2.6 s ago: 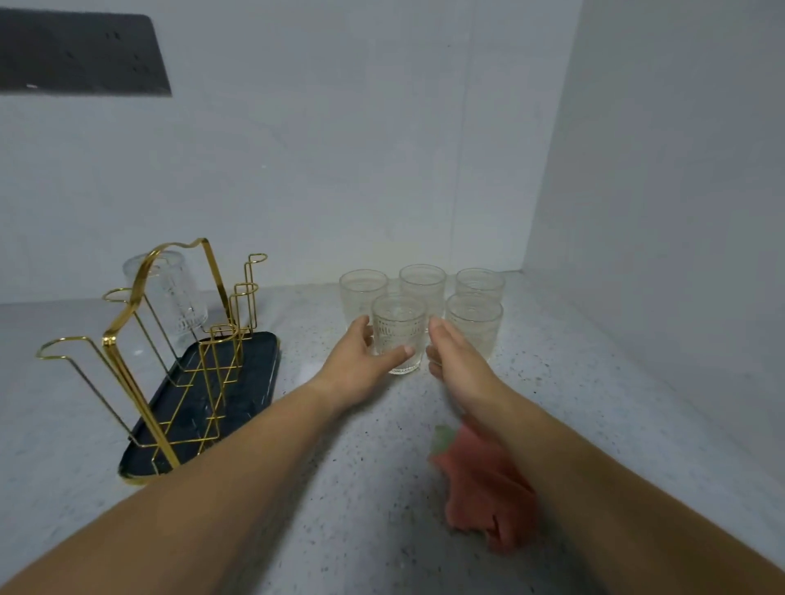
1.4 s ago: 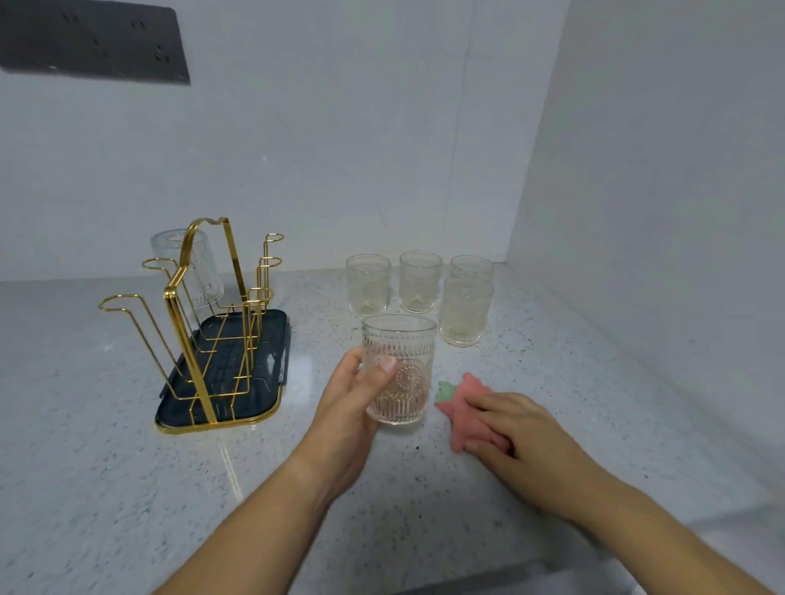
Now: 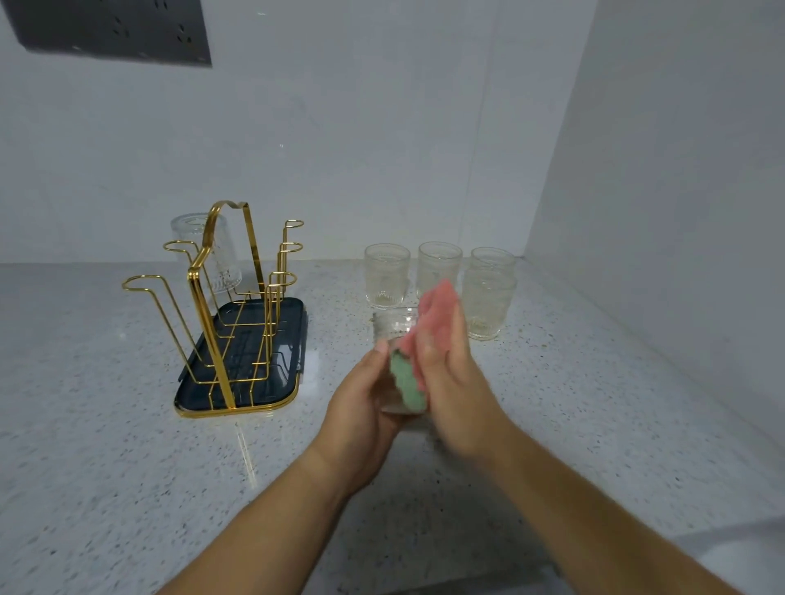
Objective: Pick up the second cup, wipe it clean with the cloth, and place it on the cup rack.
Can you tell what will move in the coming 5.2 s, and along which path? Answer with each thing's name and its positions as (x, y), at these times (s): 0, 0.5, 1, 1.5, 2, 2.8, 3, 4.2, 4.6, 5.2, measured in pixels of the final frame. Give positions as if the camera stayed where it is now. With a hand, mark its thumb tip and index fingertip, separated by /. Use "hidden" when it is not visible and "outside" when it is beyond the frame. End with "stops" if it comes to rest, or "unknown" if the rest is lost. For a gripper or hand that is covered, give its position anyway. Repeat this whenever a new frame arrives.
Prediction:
clear patterned glass cup: (395, 356) (395, 361) (407, 362) (409, 362) (410, 371) (414, 362) (392, 356) (402, 359) (425, 382) (431, 406)
pink and green cloth: (428, 337) (425, 318) (435, 329) (439, 361) (436, 399) (444, 352) (417, 362) (426, 356) (468, 326) (463, 403)
left hand: (387, 341)/(424, 337) (388, 337)/(425, 331) (384, 338)/(428, 333) (389, 334)/(432, 341) (417, 352)/(402, 351) (392, 336)/(434, 343) (383, 327)/(425, 340) (378, 330)/(432, 341) (413, 342)/(439, 348) (439, 359)/(457, 388)
right hand: (423, 326)/(436, 281) (419, 299)/(435, 265) (426, 310)/(417, 297) (434, 344)/(412, 343) (417, 405)/(410, 383) (437, 338)/(413, 342) (400, 358)/(403, 312) (415, 345)/(411, 315) (474, 314)/(439, 331) (436, 403)/(462, 435)

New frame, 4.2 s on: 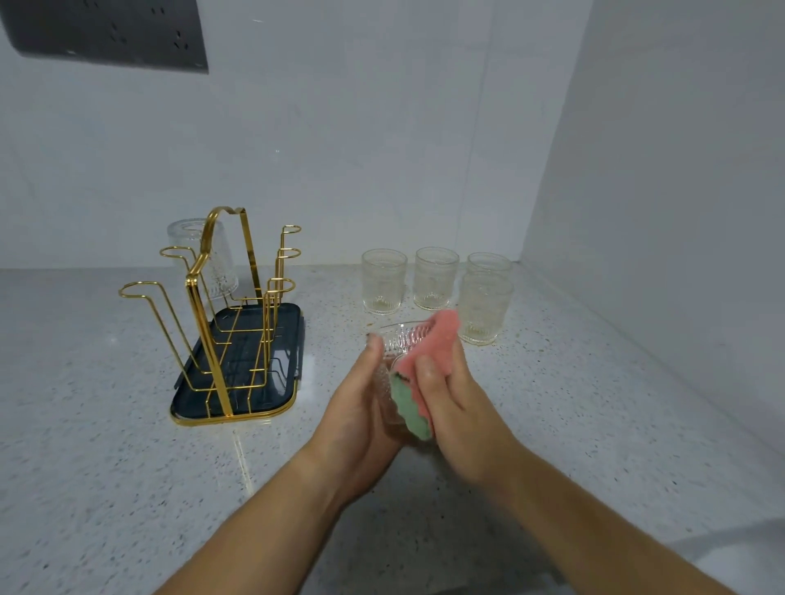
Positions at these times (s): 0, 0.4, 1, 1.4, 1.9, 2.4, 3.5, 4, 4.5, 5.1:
clear patterned glass cup: (401, 366) (425, 388) (431, 412) (437, 417) (438, 439) (430, 387) (429, 403) (429, 389) (430, 384) (442, 384)
pink and green cloth: (426, 362) (468, 332) (462, 409) (467, 431) (466, 464) (442, 401) (429, 429) (439, 405) (445, 387) (452, 406)
left hand: (378, 336)/(431, 347) (413, 349)/(438, 353) (439, 365)/(457, 394) (450, 379)/(461, 406) (456, 402)/(460, 402) (416, 355)/(420, 365) (403, 352)/(428, 401) (403, 350)/(416, 392) (421, 354)/(436, 368) (411, 343)/(464, 398)
right hand: (415, 352)/(411, 322) (474, 320)/(439, 337) (437, 409)/(463, 442) (452, 384)/(442, 447) (443, 471)/(472, 500) (426, 373)/(426, 430) (430, 457)/(450, 464) (426, 375)/(414, 432) (434, 352)/(410, 381) (444, 399)/(439, 441)

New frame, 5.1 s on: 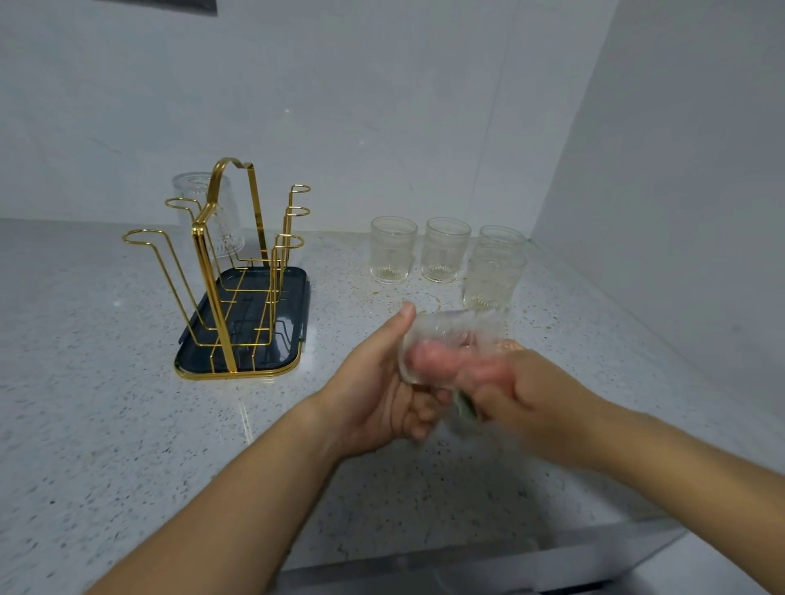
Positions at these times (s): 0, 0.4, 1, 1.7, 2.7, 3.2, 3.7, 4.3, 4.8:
clear patterned glass cup: (451, 350) (440, 368) (443, 357) (435, 346) (444, 348) (449, 342) (446, 343) (455, 346) (451, 355)
pink and green cloth: (460, 372) (442, 391) (454, 367) (461, 372) (473, 361) (468, 367) (462, 366) (485, 355) (489, 354)
left hand: (421, 307)/(472, 365) (426, 316)/(443, 373) (426, 315)/(451, 361) (409, 306)/(440, 337) (440, 329)/(431, 339) (431, 309)/(438, 351) (433, 305)/(473, 346) (440, 321)/(475, 343) (470, 391)/(450, 329)
right hand: (453, 363)/(444, 406) (431, 416)/(451, 460) (447, 342)/(455, 396) (473, 366)/(464, 371) (490, 333)/(455, 359) (480, 344)/(459, 363) (482, 351)/(454, 363) (504, 324)/(472, 344) (497, 315)/(466, 337)

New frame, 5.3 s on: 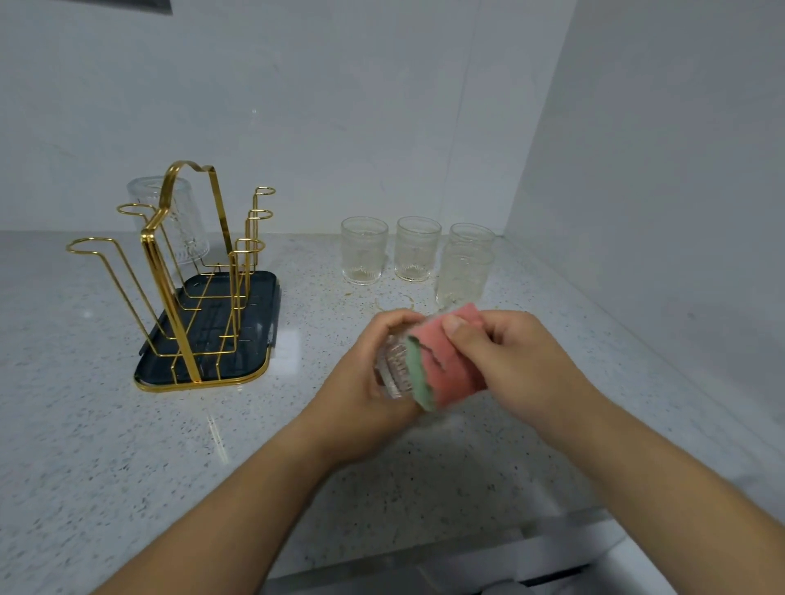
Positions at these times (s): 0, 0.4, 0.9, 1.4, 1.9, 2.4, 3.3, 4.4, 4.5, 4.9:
clear patterned glass cup: (415, 361) (400, 321) (365, 330) (371, 342) (372, 343) (357, 349) (373, 360) (322, 298) (313, 276) (307, 124)
pink and green cloth: (445, 357) (517, 303) (433, 357) (418, 378) (436, 345) (425, 370) (446, 383) (493, 392) stops
left hand: (439, 400)/(425, 326) (408, 331)/(407, 320) (415, 326)/(394, 308) (434, 357)/(382, 313) (434, 361)/(390, 310) (433, 372)/(360, 327) (433, 390)/(373, 336) (359, 342)/(341, 284) (354, 326)/(332, 258) (255, 26)/(229, 17)
right hand: (447, 314)/(432, 353) (557, 282)/(529, 277) (467, 366)/(422, 325) (442, 369)/(401, 337) (478, 345)/(412, 327) (488, 375)/(418, 338) (482, 353)/(433, 350) (380, 309)/(308, 308) (372, 284)/(305, 278) (351, 107)/(339, 108)

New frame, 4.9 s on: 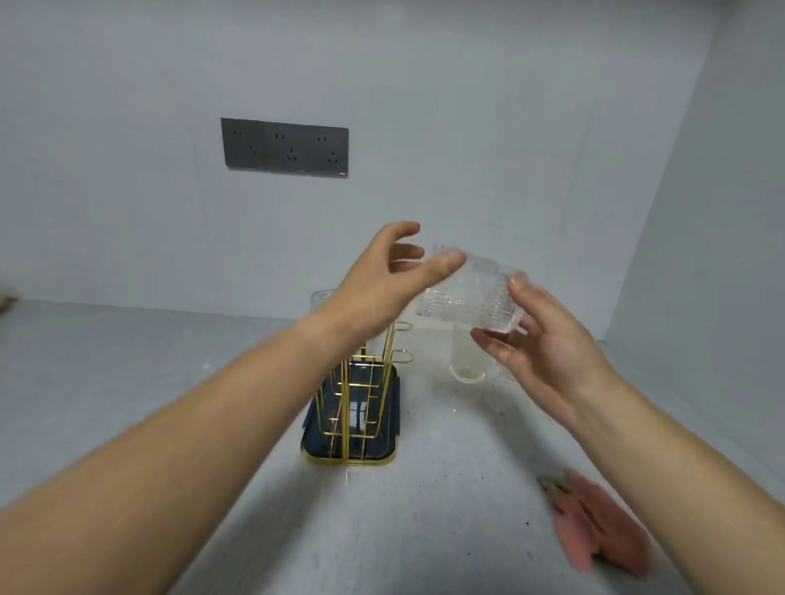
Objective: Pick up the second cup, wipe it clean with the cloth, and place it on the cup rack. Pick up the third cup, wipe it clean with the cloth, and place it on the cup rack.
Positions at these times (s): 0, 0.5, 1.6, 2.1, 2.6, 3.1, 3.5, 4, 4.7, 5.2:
clear patterned glass cup: (472, 292) (423, 264) (397, 325) stops
clear patterned glass cup: (571, 390) (571, 390) (571, 390) (571, 390) (571, 390) (571, 390) (571, 390) (576, 392) (508, 445) (508, 479)
pink and green cloth: (595, 521) (595, 521) (595, 521) (595, 521) (595, 521) (595, 521) (595, 521) (595, 521) (595, 521) (570, 486)
left hand: (461, 253)/(426, 226) (415, 200)/(419, 242) (403, 260)/(391, 307) (404, 265)/(393, 306) (406, 263)/(394, 293) (474, 252)/(463, 272) (566, 349)/(549, 352) (577, 359)/(568, 368) (509, 419)/(506, 426) (502, 450)/(511, 448)
right hand: (504, 282)/(494, 282) (425, 244)/(444, 223) (386, 315)/(404, 282) (387, 318)/(406, 281) (390, 318)/(409, 284) (551, 359)/(561, 330) (583, 414)/(608, 381) (572, 406)/(580, 382) (566, 474)/(555, 448) (582, 484)/(547, 484)

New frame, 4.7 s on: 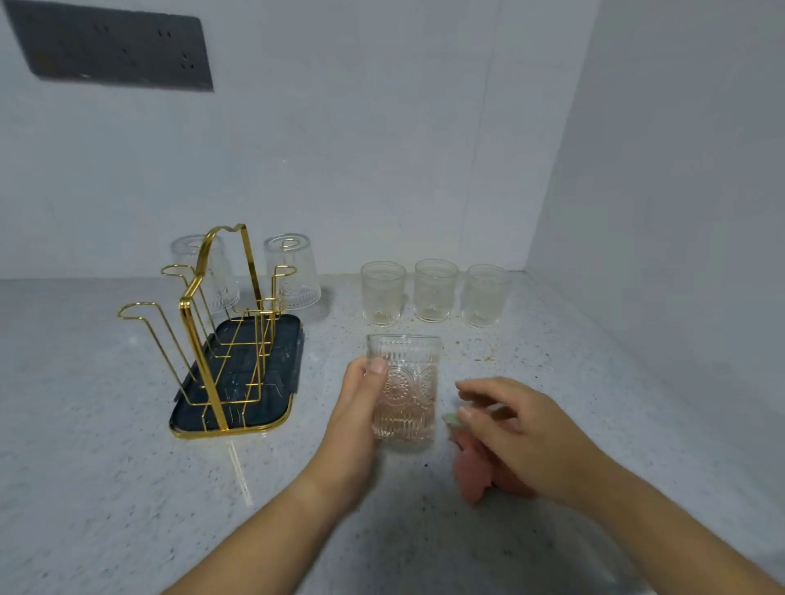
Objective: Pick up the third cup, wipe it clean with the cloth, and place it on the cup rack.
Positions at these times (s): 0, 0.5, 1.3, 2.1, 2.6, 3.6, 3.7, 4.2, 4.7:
clear patterned glass cup: (402, 386) (401, 424) (386, 420) (397, 448) (396, 452) (371, 421) (389, 436) (390, 439) (385, 431)
pink and green cloth: (481, 464) (477, 419) (429, 419) (437, 400) (435, 409) (400, 460) (426, 405) (424, 436) (418, 442)
left hand: (392, 360)/(400, 367) (384, 395)/(406, 389) (377, 393)/(391, 384) (381, 404)/(417, 403) (389, 398)/(409, 402) (396, 390)/(399, 383) (396, 403)/(432, 396) (376, 390)/(434, 401) (370, 392)/(416, 396)
right hand: (458, 409)/(452, 383) (474, 417)/(442, 421) (416, 433)/(386, 421) (438, 417)/(419, 357) (433, 437)/(432, 356) (397, 480)/(396, 388) (438, 409)/(383, 375) (426, 463)/(431, 377) (415, 463)/(417, 387)

